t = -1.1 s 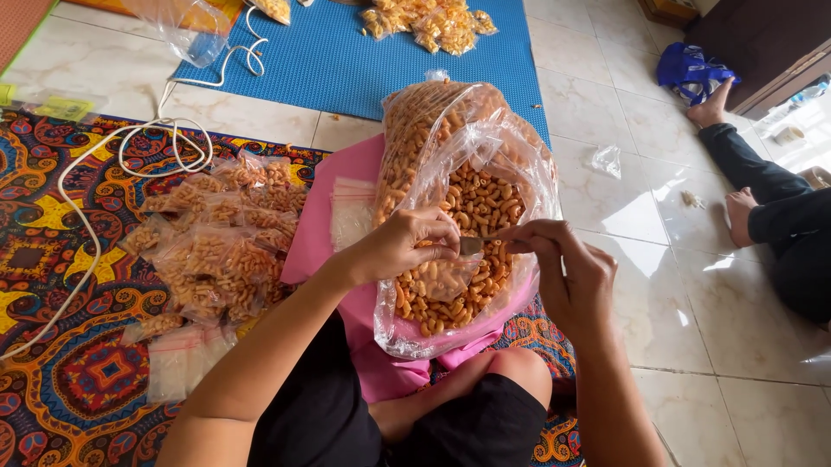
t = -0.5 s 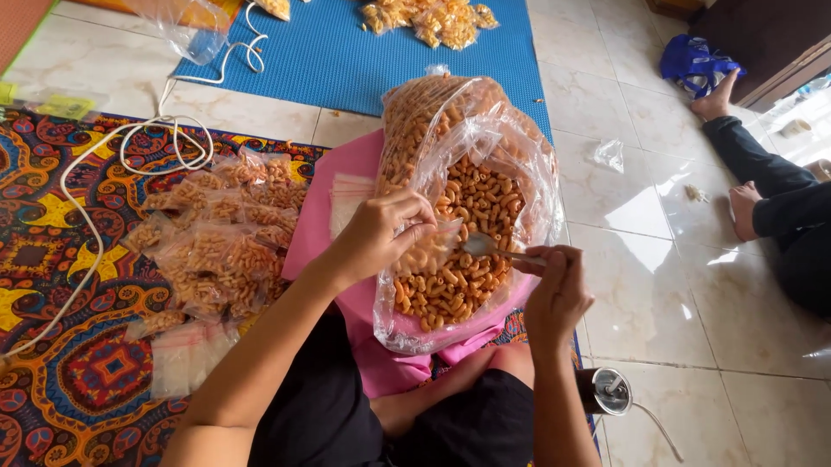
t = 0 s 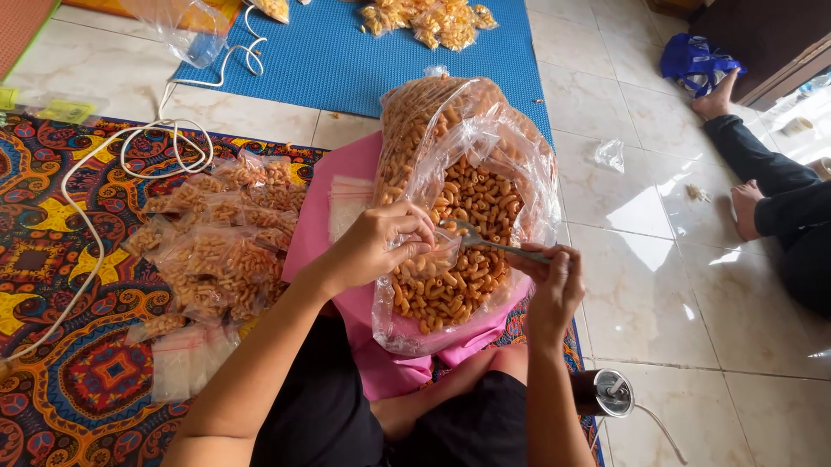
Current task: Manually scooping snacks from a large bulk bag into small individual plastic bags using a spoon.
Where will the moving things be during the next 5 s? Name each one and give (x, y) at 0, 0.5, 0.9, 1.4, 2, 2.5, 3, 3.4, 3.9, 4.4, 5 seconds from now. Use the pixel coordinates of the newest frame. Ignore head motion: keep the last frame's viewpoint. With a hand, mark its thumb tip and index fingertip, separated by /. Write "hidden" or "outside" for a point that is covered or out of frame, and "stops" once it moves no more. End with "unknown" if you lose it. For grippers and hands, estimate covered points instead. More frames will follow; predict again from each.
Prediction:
metal spoon: (500, 246) (523, 227) (510, 233) (505, 243) (500, 292) (516, 276) (535, 233) (513, 236) (510, 246) (497, 257) (531, 287)
small clear plastic snack bag: (430, 256) (449, 257) (447, 258) (456, 262) (441, 240) (431, 247) (451, 268) (453, 264) (458, 269) (462, 268) (422, 248)
left hand: (429, 247)/(431, 247) (453, 247)/(450, 248) (455, 247)/(455, 247) (463, 249)/(466, 251) (433, 230)/(437, 230) (426, 225)/(431, 226) (458, 255)/(464, 251) (460, 252)/(465, 251) (462, 257)/(469, 256) (464, 263)/(471, 260) (418, 234)/(423, 231)
right hand: (568, 257)/(547, 256) (622, 245)/(592, 240) (596, 256)/(568, 250) (568, 263)/(543, 258) (577, 270)/(548, 278) (603, 278)/(573, 272) (648, 244)/(615, 228) (589, 254)/(557, 235) (579, 261)/(549, 243) (553, 257)/(524, 247) (621, 279)/(588, 286)

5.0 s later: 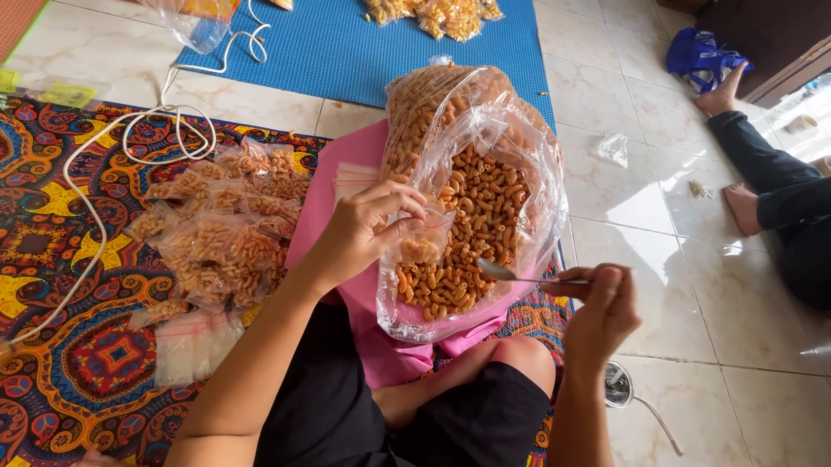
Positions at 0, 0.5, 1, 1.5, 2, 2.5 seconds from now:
metal spoon: (532, 280) (488, 254) (531, 250) (529, 228) (503, 243) (493, 252)
small clear plastic snack bag: (423, 239) (421, 242) (430, 252) (448, 253) (454, 260) (451, 269)
left hand: (420, 224)/(424, 222) (418, 229)/(420, 230) (435, 238)/(441, 236) (453, 240)/(459, 237) (462, 249)/(470, 246) (462, 256)/(468, 254)
right hand: (623, 273)/(589, 279) (536, 257)/(514, 258) (617, 263)/(588, 257) (611, 258)/(583, 238) (560, 259)/(531, 238) (548, 253)/(516, 244)

